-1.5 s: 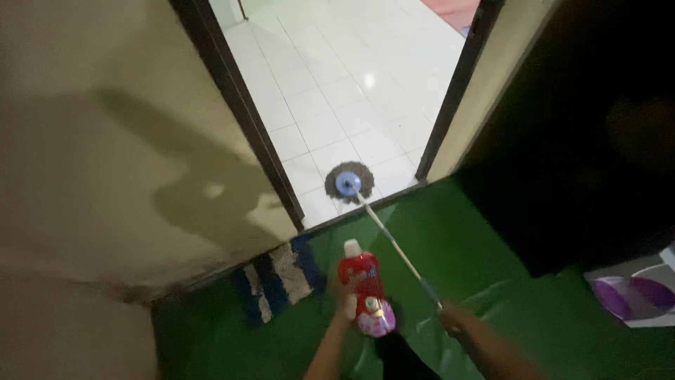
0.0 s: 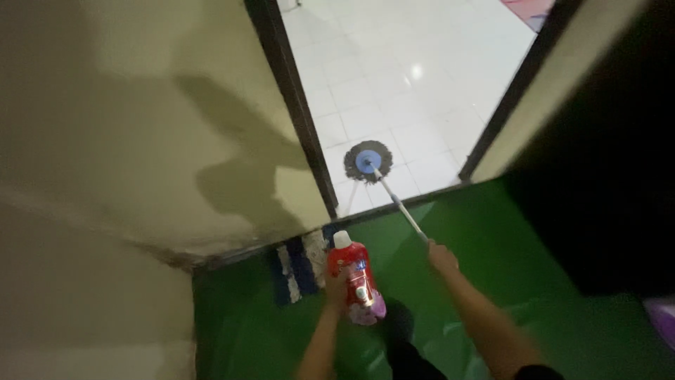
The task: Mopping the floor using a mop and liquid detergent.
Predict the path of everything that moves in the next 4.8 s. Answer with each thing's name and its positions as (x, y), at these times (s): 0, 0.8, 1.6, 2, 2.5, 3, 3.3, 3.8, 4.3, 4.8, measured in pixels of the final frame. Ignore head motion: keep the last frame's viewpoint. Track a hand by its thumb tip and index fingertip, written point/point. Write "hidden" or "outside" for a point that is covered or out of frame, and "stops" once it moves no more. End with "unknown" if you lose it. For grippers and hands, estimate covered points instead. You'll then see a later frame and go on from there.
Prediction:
spin mop with blue round head: (399, 204) (375, 226) (370, 224) (385, 260) (372, 244) (343, 221) (354, 224) (395, 249) (467, 336) outside
red detergent bottle with white cap: (355, 279) (364, 289) (349, 295) (377, 335) (349, 309) (295, 281) (314, 274) (348, 276) (355, 317) (388, 356)
left hand: (351, 266)/(340, 253) (360, 274)/(355, 260) (342, 282)/(341, 272) (375, 319)/(366, 298) (348, 294)/(344, 278) (291, 265)/(289, 255) (312, 258)/(312, 250) (354, 261)/(359, 252) (365, 300)/(373, 289) (403, 340)/(408, 341)
right hand: (429, 251)/(431, 243) (430, 284)/(422, 266) (412, 276)/(412, 261) (434, 343)/(432, 320) (420, 310)/(421, 295) (355, 257)/(359, 254) (370, 267)/(375, 261) (395, 307)/(401, 301) (453, 374)/(450, 377) outside

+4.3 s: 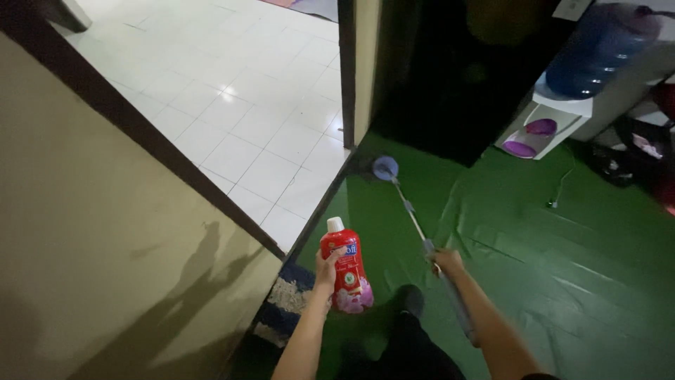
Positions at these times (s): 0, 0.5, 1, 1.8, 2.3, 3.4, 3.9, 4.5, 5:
spin mop with blue round head: (416, 225) (471, 253) (483, 241) (471, 244) (491, 244) (452, 215) (443, 184) (455, 186) (489, 198)
red detergent bottle with white cap: (346, 267) (387, 275) (416, 265) (393, 295) (400, 292) (394, 245) (377, 225) (392, 229) (402, 235)
left hand: (342, 249)/(340, 240) (385, 253)/(389, 254) (425, 246)/(423, 249) (404, 276)/(400, 277) (406, 276)/(408, 272) (395, 229)/(395, 222) (377, 208)/(377, 202) (393, 214)/(394, 209) (402, 218)/(403, 212)
right hand: (429, 253)/(429, 258) (480, 299)/(481, 311) (492, 296)/(493, 307) (466, 272)/(469, 280) (502, 298)/(504, 308) (464, 271)/(467, 276) (445, 213)/(446, 221) (458, 214)/(462, 221) (493, 232)/(494, 241)

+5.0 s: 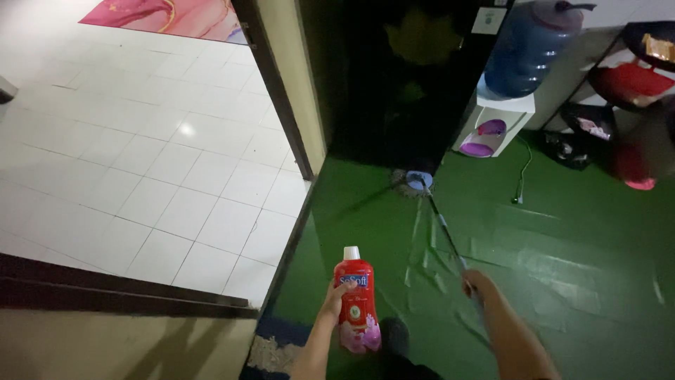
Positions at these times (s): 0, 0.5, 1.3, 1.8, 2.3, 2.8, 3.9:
spin mop with blue round head: (446, 231) (447, 232) (400, 219) (383, 244) (387, 246) (357, 206) (383, 204)
red detergent bottle with white cap: (356, 301) (355, 298) (340, 296) (337, 299) (352, 304) (317, 287) (372, 320)
left hand: (353, 283)/(355, 272) (351, 281)/(352, 269) (334, 278)/(332, 264) (331, 282)/(334, 271) (349, 287)/(354, 276) (310, 271)/(310, 261) (365, 304)/(352, 285)
right hand: (457, 267)/(459, 277) (469, 276)/(474, 281) (431, 265)/(435, 274) (407, 289)/(403, 287) (433, 312)/(439, 318) (378, 260)/(384, 268) (393, 244)/(399, 236)

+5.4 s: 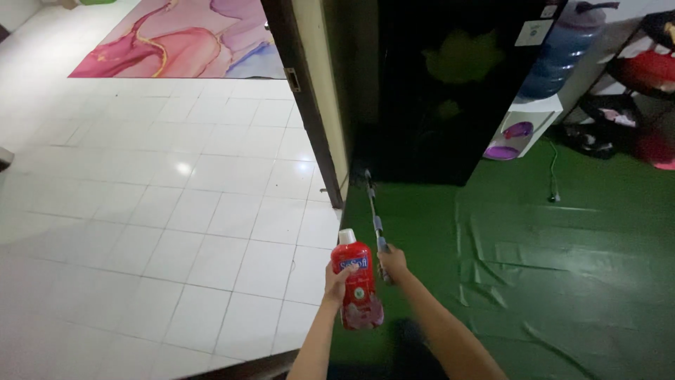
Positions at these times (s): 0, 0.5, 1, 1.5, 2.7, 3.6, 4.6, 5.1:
spin mop with blue round head: (376, 215) (367, 171) (378, 164) (402, 218) (530, 324) (480, 301) (496, 304) (498, 285)
red detergent bottle with white cap: (355, 281) (321, 248) (331, 242) (356, 297) outside outside outside outside
left hand: (355, 266)/(351, 252) (320, 235)/(318, 225) (329, 229)/(324, 220) (353, 282)/(350, 267) outside outside outside outside
right hand: (377, 251)/(379, 244) (366, 189)/(368, 186) (377, 187)/(378, 184) (411, 260)/(415, 251) outside (503, 340)/(497, 323) (561, 355)/(556, 350) (553, 312)/(547, 310)

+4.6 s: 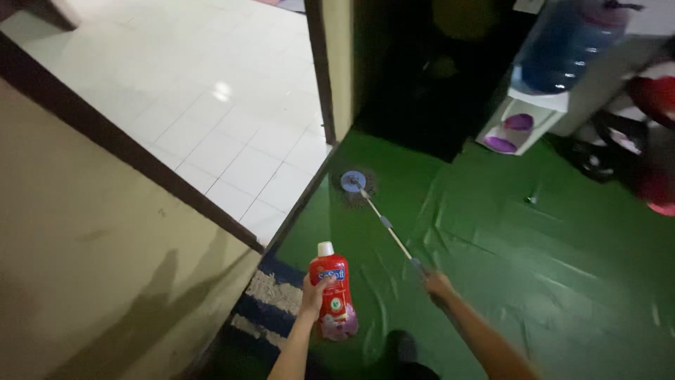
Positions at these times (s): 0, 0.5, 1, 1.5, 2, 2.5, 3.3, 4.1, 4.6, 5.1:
spin mop with blue round head: (389, 228) (392, 209) (416, 261) (392, 232) (359, 186) (400, 232) (379, 224) (362, 210) (389, 246) (355, 232)
red detergent bottle with white cap: (332, 292) (355, 309) (382, 335) (365, 302) (353, 275) (394, 304) (379, 302) (373, 308) (397, 319) (385, 312)
left hand: (333, 277)/(330, 266) (350, 294)/(333, 280) (378, 320)/(361, 301) (359, 288)/(350, 280) (345, 264)/(338, 259) (388, 291)/(370, 283) (371, 291)/(358, 283) (363, 298)/(349, 295) (386, 309)/(381, 304) (369, 292)/(370, 292)
right hand: (422, 279)/(424, 277) (427, 242)/(427, 242) (479, 308)/(472, 301) (445, 274)/(441, 263) (397, 215)/(391, 206) (456, 272)/(449, 264) (439, 249)/(428, 244) (411, 231)/(409, 227) (460, 268)/(447, 264) (414, 248)/(412, 241)

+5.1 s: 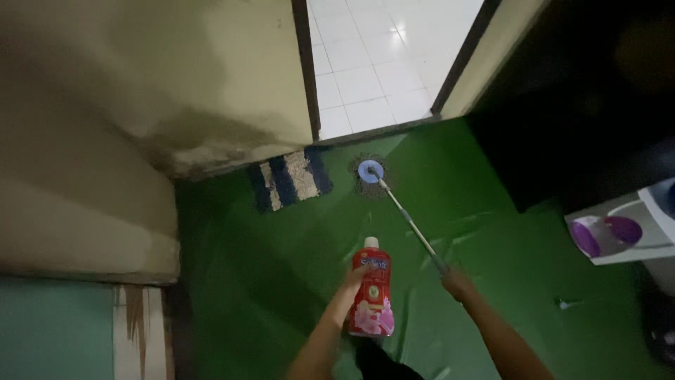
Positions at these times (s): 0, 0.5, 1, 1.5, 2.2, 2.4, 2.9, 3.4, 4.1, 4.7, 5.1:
spin mop with blue round head: (406, 215) (403, 206) (416, 265) (400, 205) (391, 229) (398, 268) (389, 254) (363, 172) (397, 246) (418, 339) (410, 341)
red detergent bottle with white cap: (371, 289) (363, 284) (388, 317) (353, 284) (346, 306) (360, 338) (343, 327) (312, 272) (336, 340) outside outside
left hand: (373, 264)/(375, 265) (365, 265)/(362, 255) (391, 298)/(393, 290) (351, 265)/(354, 258) (346, 286)/(350, 281) (359, 317)/(363, 306) (342, 307)/(348, 300) (305, 254)/(306, 243) (335, 319)/(342, 305) outside outside
right hand: (441, 272)/(446, 266) (438, 261)/(438, 264) (455, 345)/(454, 326) (438, 255)/(439, 252) (429, 290)/(427, 276) (443, 345)/(435, 325) (429, 325)/(425, 308) (393, 217)/(394, 213) (429, 313)/(427, 309) outside outside

